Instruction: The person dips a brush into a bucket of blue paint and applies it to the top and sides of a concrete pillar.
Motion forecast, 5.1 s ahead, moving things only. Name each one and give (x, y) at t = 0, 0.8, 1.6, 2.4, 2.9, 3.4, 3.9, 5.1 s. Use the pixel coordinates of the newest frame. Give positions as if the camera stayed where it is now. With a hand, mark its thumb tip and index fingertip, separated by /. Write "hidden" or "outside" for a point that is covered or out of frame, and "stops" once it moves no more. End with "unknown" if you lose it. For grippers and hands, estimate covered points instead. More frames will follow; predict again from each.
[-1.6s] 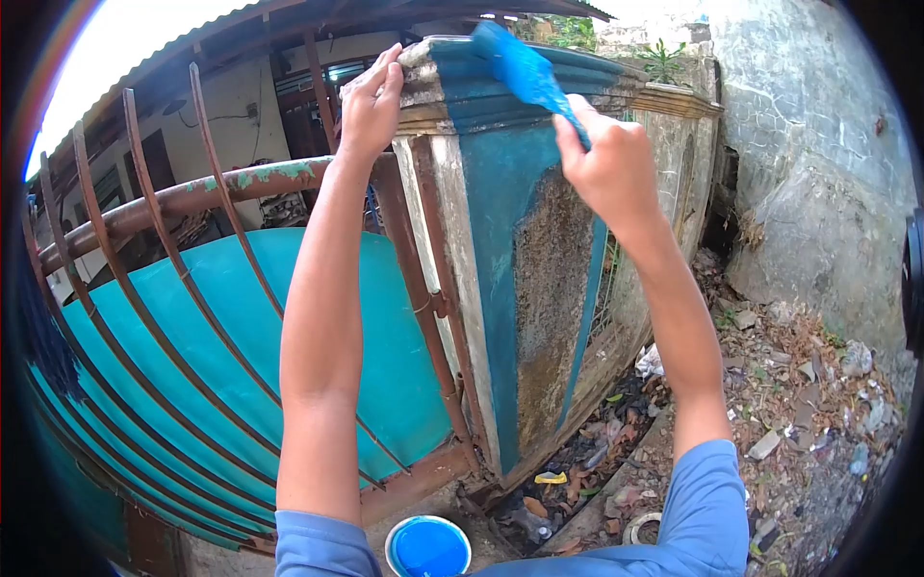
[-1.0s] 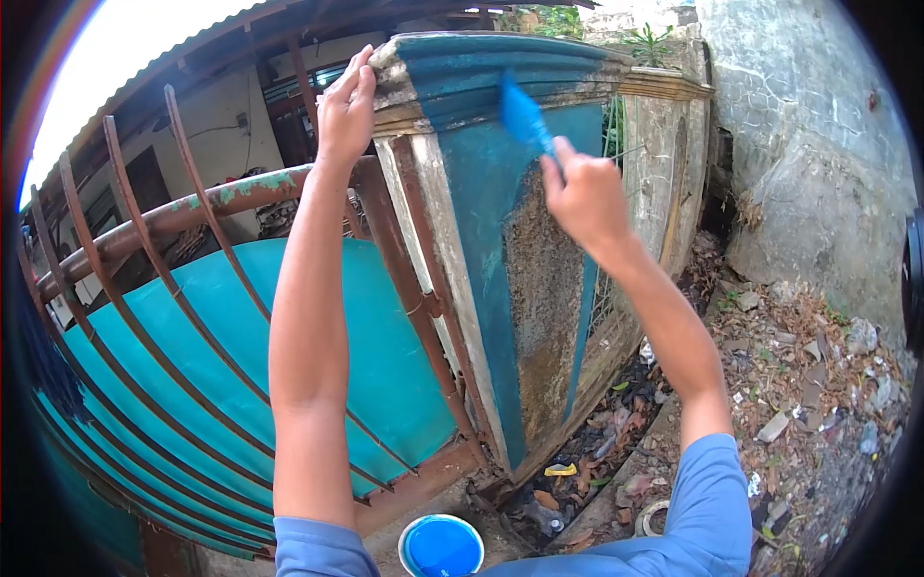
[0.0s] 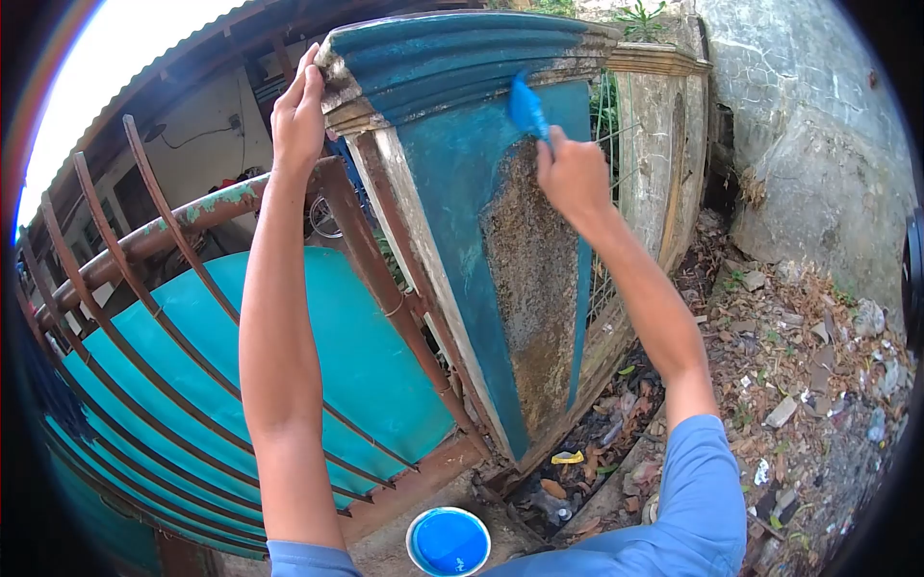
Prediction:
blue paintbrush: (533, 120) (560, 110) (486, 144) (585, 105) (459, 162) (483, 155) (463, 162) (562, 482)
left hand: (313, 67)/(315, 46) (309, 66)/(314, 47) (307, 66)/(315, 47) (308, 63)/(315, 49) (307, 61)/(313, 47) (304, 63)/(316, 45) (306, 64)/(313, 47) (511, 451)/(514, 437)
right hand: (543, 145)/(552, 141) (575, 140)/(584, 135) (512, 183)/(517, 162) (592, 129)/(600, 131) (500, 202)/(502, 172) (515, 193)/(515, 167) (497, 201)/(501, 177) (569, 492)/(567, 499)

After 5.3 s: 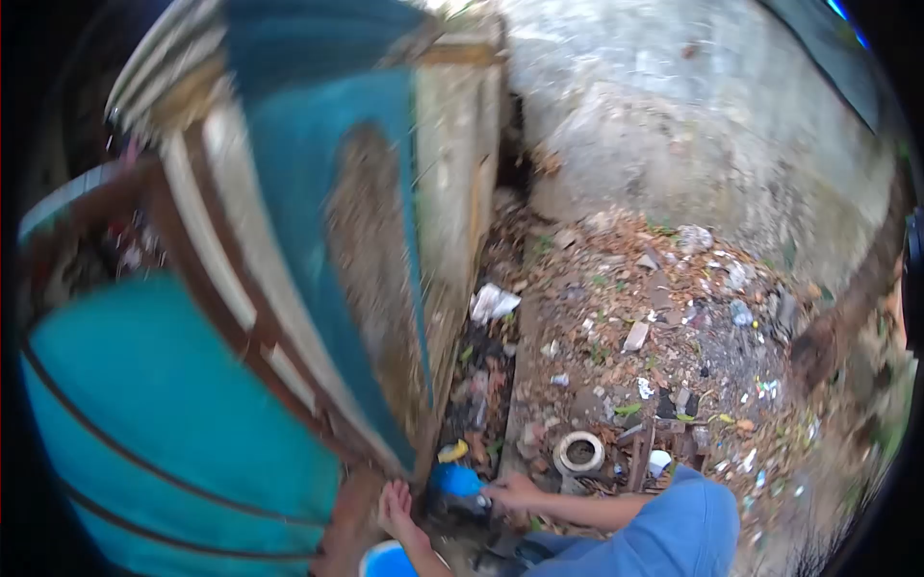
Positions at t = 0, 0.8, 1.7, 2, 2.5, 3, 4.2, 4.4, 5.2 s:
blue paintbrush: (466, 483) outside outside outside (437, 501) (528, 248) (420, 77) (407, 86) (472, 337)
left hand: (388, 493)/(390, 484) outside outside outside outside/(342, 575) (218, 211)/(165, 176) (197, 107)/(175, 132) (200, 109)/(177, 129) (301, 219)/(275, 222)
right hand: (483, 494)/(489, 500) outside/(441, 572) (433, 576)/(435, 570) (429, 570)/(436, 569) (465, 499)/(473, 505) (555, 267)/(559, 274) (428, 96)/(434, 105) (427, 114)/(433, 119) (484, 392)/(486, 406)

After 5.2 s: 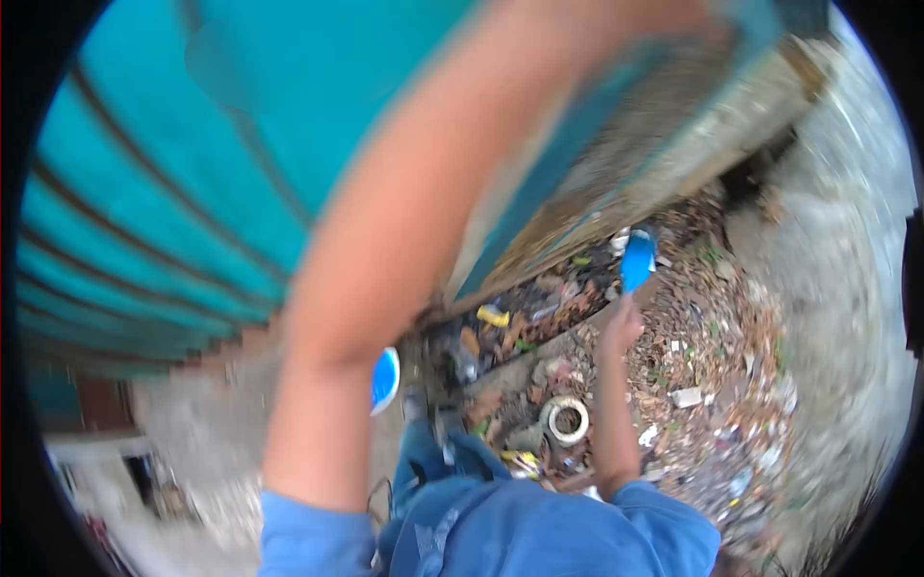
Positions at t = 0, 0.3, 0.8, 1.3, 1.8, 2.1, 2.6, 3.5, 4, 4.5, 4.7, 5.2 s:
blue paintbrush: (635, 267) (448, 368) (369, 384) (366, 383) (363, 371) (364, 361) (662, 240) (844, 85) (834, 72) (813, 71) (809, 73) (812, 89)
left hand: (746, 43)/(688, 9) (429, 340)/(425, 329) (385, 417)/(386, 419) (382, 429)/(387, 431) (360, 427)/(370, 427) (313, 417)/(331, 415) (327, 260)/(321, 241) outside (699, 193)/(681, 107) (673, 295)/(634, 224) (632, 293)/(606, 230) (628, 309)/(603, 252)
right hand: (597, 316)/(584, 326) (465, 381)/(476, 382) (376, 385)/(381, 384) (374, 382)/(380, 381) (378, 370)/(387, 377) (385, 366)/(392, 380) (674, 275)/(668, 280) (836, 110)/(830, 115) (831, 95)/(827, 93) (800, 89)/(796, 96) (797, 100)/(794, 106) (803, 104)/(799, 110)

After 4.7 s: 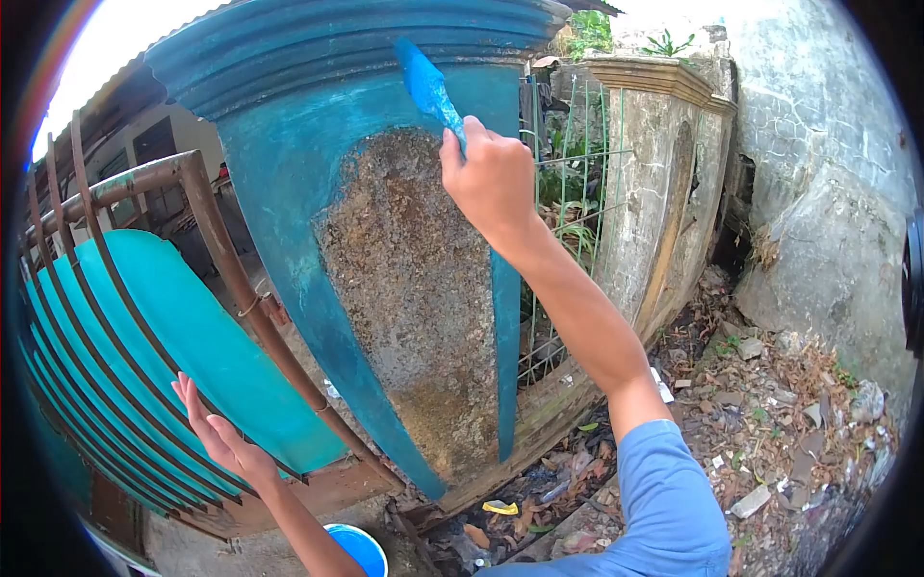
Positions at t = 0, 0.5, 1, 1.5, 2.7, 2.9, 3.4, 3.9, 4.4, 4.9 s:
blue paintbrush: (432, 94) (565, 88) (394, 96) (437, 78) (559, 73) (586, 83) (488, 92) (567, 91) (497, 94) (571, 89)
left hand: (207, 417)/(187, 379) (223, 433)/(205, 396) (252, 430)/(238, 393) (260, 427)/(249, 394) (290, 448)/(279, 410) (299, 444)/(286, 406) (330, 427)/(320, 395) (311, 436)/(304, 402) stops
right hand: (453, 135)/(470, 142) (570, 115)/(579, 127) (406, 138)/(423, 142) (463, 116)/(480, 120) (568, 102)/(578, 109) (587, 109)/(596, 120) (512, 130)/(527, 134) (578, 120)/(589, 126) (520, 128)/(535, 132) (582, 115)/(593, 120)

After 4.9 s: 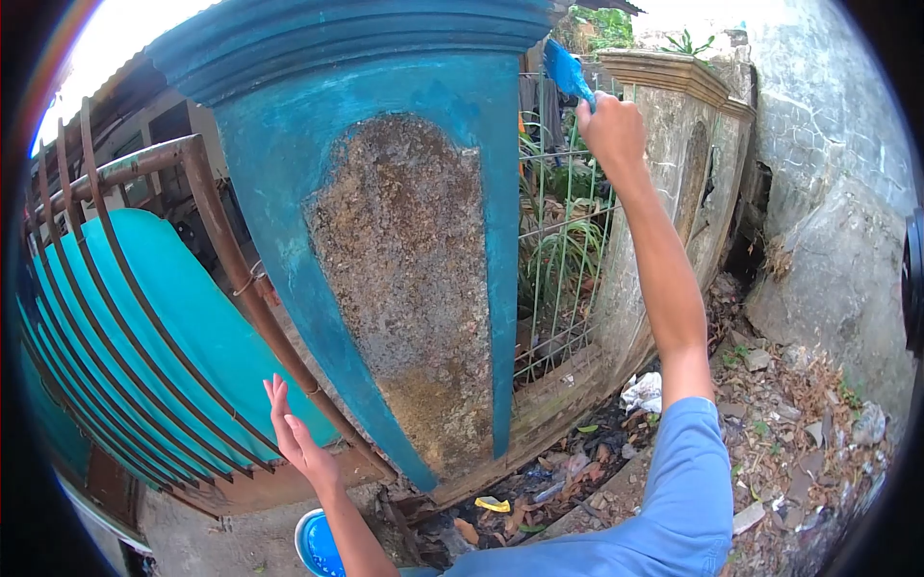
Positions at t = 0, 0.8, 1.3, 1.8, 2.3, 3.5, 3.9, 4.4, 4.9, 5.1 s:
blue paintbrush: (570, 76) (587, 54) (473, 32) (594, 31) (509, 7) (518, 34) (616, 57) (523, 45) (607, 27) (555, 7)
left hand: (285, 415)/(285, 383) (307, 408)/(304, 378) (317, 409)/(313, 378) (301, 428)/(300, 396) (301, 434)/(296, 405) unknown
right hand: (580, 103)/(593, 109) (598, 81)/(607, 88) (499, 65)/(515, 70) (602, 52)/(613, 61) (535, 28)/(549, 36) (550, 58)/(560, 63) (625, 78)/(629, 87) (552, 74)/(561, 80) (615, 52)/(624, 64) (567, 33)/(578, 42)

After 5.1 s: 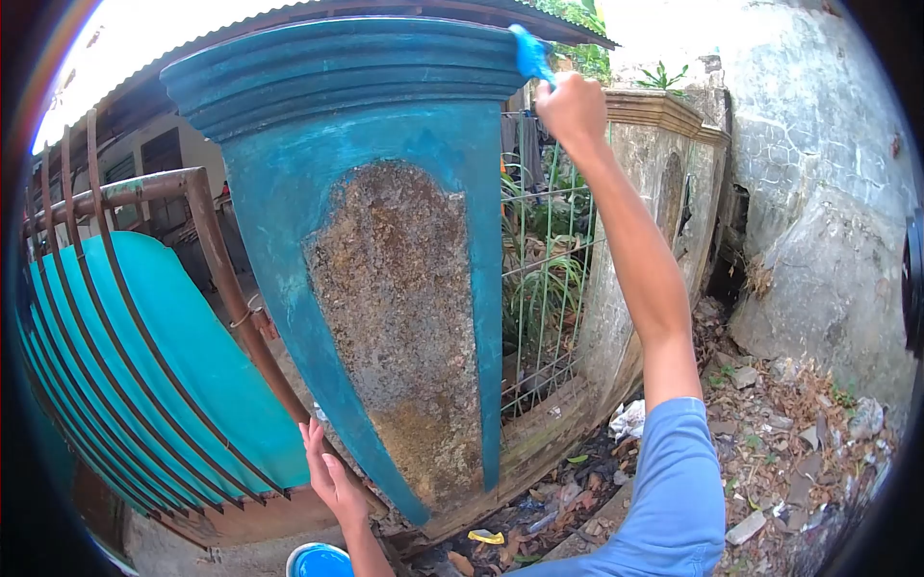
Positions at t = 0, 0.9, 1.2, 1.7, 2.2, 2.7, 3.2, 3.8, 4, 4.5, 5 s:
blue paintbrush: (534, 59) (520, 69) (340, 75) (450, 58) (402, 111) (350, 137) (436, 133) (326, 139) (431, 122) (346, 146) (282, 147)
right hand: (544, 84)/(554, 91) (527, 96)/(534, 104) (356, 107)/(373, 116) (468, 85)/(483, 94) (409, 147)/(426, 157) (374, 172)/(396, 179) (455, 171)/(466, 168) (374, 182)/(366, 152) (461, 161)/(465, 142) (358, 183)/(372, 184) (320, 179)/(328, 167)

